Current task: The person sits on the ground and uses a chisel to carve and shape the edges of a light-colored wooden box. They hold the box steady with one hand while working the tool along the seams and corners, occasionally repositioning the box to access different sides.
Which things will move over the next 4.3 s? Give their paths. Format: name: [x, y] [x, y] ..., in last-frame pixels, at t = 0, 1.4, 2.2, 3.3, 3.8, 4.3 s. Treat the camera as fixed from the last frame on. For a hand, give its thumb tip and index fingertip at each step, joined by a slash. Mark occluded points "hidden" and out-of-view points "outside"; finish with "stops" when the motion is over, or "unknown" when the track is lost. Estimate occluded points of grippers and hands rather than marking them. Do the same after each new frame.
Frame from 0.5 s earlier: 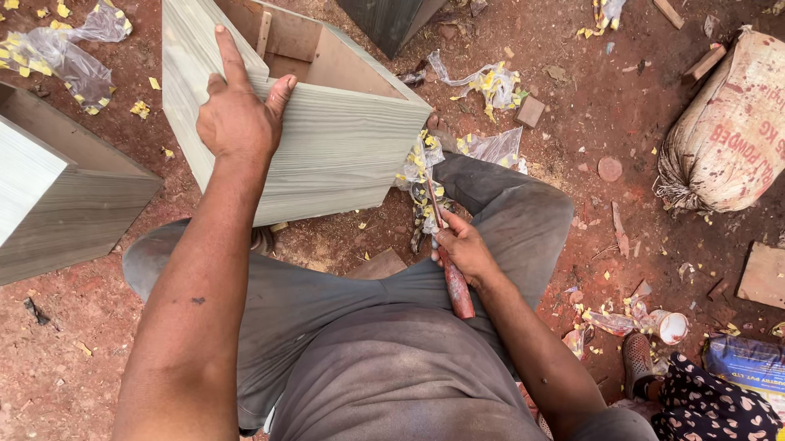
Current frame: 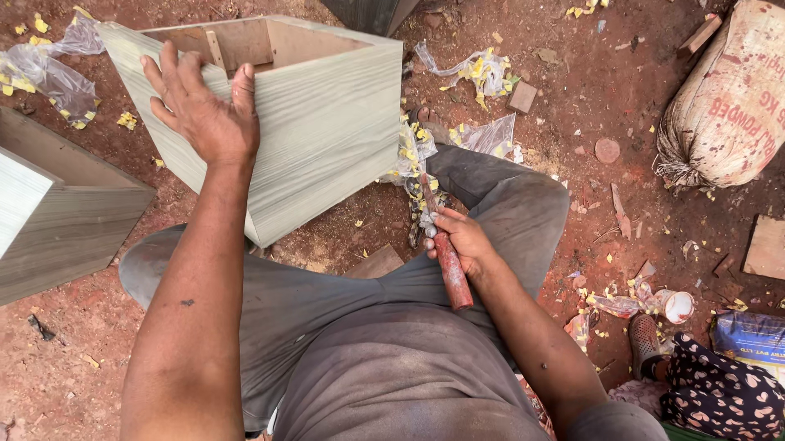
light wood-grain box: [270, 123] [256, 109] [254, 106] [249, 90] [245, 86] [244, 69]
red-handled chisel: [444, 245] [367, 209] [327, 224] [350, 190] [347, 183] [340, 241]
left hand: [246, 70]/[200, 50] [157, 52]/[126, 57] [121, 37]/[92, 46] [104, 31]/[71, 47] [108, 44]/[76, 58] [103, 40]/[67, 60]
right hand: [431, 217]/[424, 212] [360, 192]/[360, 191] [307, 215]/[305, 217] [332, 177]/[328, 176] [332, 165]/[332, 170] [330, 199]/[325, 184]

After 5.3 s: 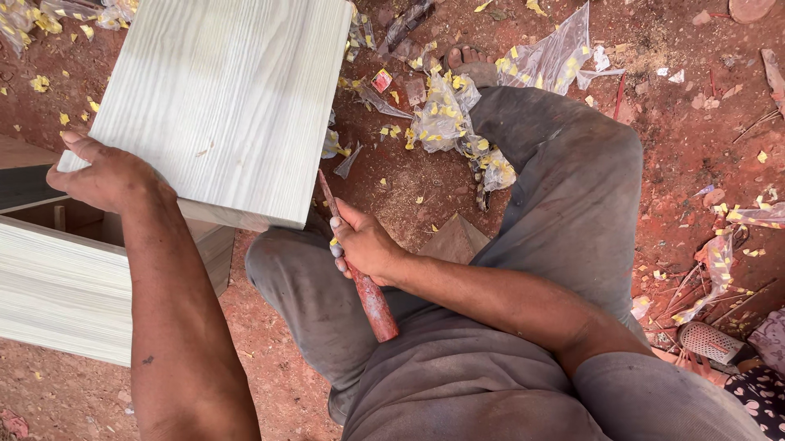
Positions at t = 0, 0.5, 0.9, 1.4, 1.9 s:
red-handled chisel: [356, 260] [358, 257] [358, 225] [369, 174] [365, 162]
left hand: [67, 140]/[60, 163] [73, 137]/[72, 156] [64, 139]/[65, 156] [56, 138]/[48, 158] [55, 139]/[41, 160]
right hand: [334, 224]/[325, 203] [339, 212]/[329, 196] [337, 188]/[326, 178] [350, 135]/[348, 115] [349, 120]/[350, 102]

